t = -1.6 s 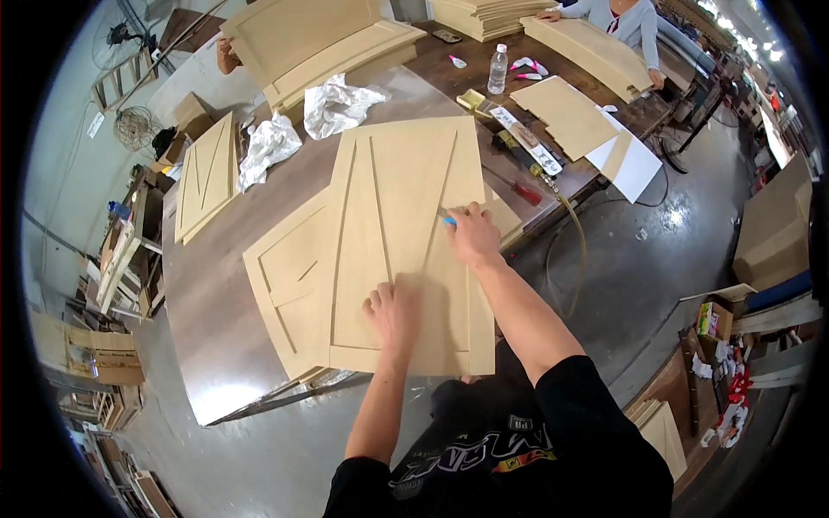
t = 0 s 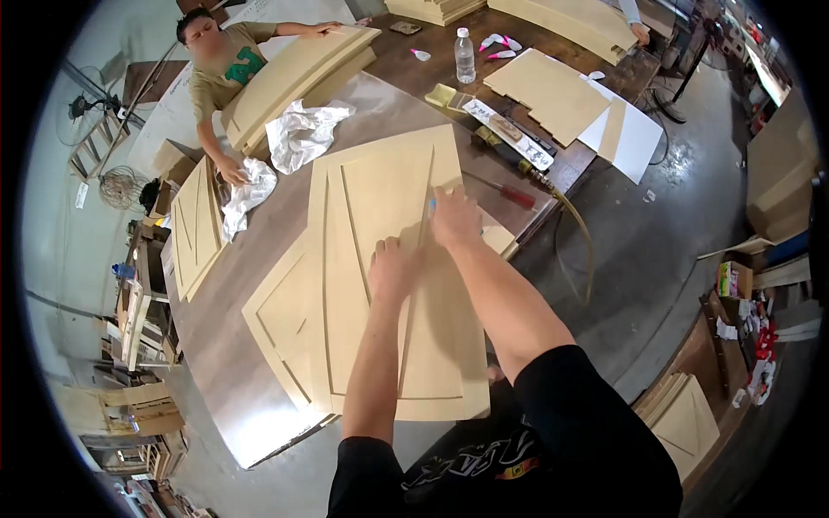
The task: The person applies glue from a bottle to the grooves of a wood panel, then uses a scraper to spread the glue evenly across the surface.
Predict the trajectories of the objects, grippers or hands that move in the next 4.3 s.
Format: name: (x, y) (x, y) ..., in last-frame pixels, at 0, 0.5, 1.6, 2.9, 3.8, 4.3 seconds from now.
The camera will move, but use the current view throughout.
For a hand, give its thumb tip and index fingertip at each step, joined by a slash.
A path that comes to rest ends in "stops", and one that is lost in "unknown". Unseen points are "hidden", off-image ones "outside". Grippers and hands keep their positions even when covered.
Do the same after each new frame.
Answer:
blue scraper: (433, 205) (429, 187) (433, 187) (431, 196) (435, 187) (436, 196)
left hand: (418, 250)/(396, 243) (422, 242)/(402, 237) (420, 300)/(400, 279) (429, 250)/(394, 226) (429, 239)/(402, 220) (428, 242)/(402, 223)
right hand: (436, 208)/(440, 192) (431, 190)/(440, 174) (432, 192)/(440, 173) (434, 206)/(437, 183) (442, 196)/(444, 179) (441, 205)/(444, 189)

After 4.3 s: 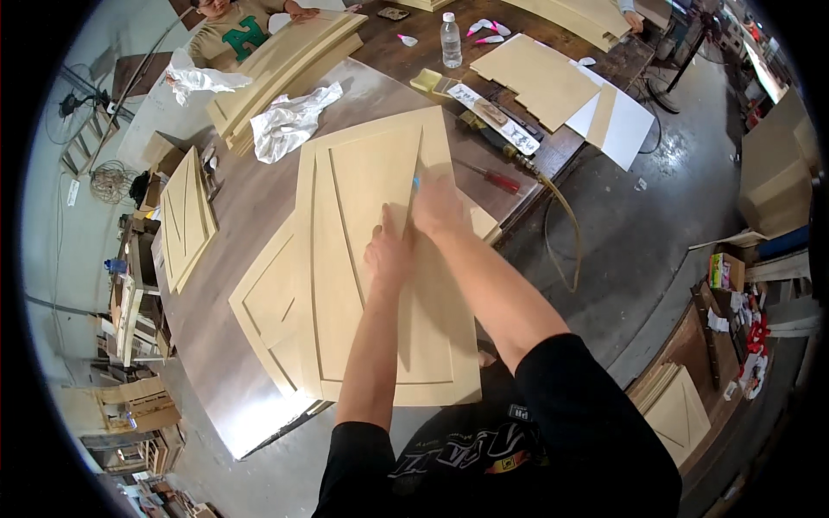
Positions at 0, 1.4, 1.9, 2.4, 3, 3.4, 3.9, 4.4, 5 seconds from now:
grooved wood panel: (385, 256) (385, 256) (376, 256) (381, 259) (388, 268) (394, 273) (387, 284) (378, 296) (370, 303)
blue scraper: (417, 181) (488, 166) (488, 175) stops
clear plastic bottle with white cap: (451, 41) (451, 41) (450, 46) (468, 29) (488, 138) (469, 148) (453, 129) (450, 135) (449, 168)
left hand: (409, 228)/(383, 209) (416, 250)/(391, 233) (467, 286)/(438, 263) (469, 281)/(441, 257) (414, 404)/(390, 418) (405, 407)/(390, 414) (392, 422)/(376, 421) (379, 427)/(359, 426) (374, 432)/(348, 430)
right hand: (422, 190)/(425, 174) (492, 178)/(495, 155) (455, 58)/(472, 39) (464, 26)/(466, 22) (488, 152)/(469, 125) (483, 159)/(457, 139) (462, 133)/(431, 137) (457, 130)/(429, 140) (466, 173)/(451, 157)

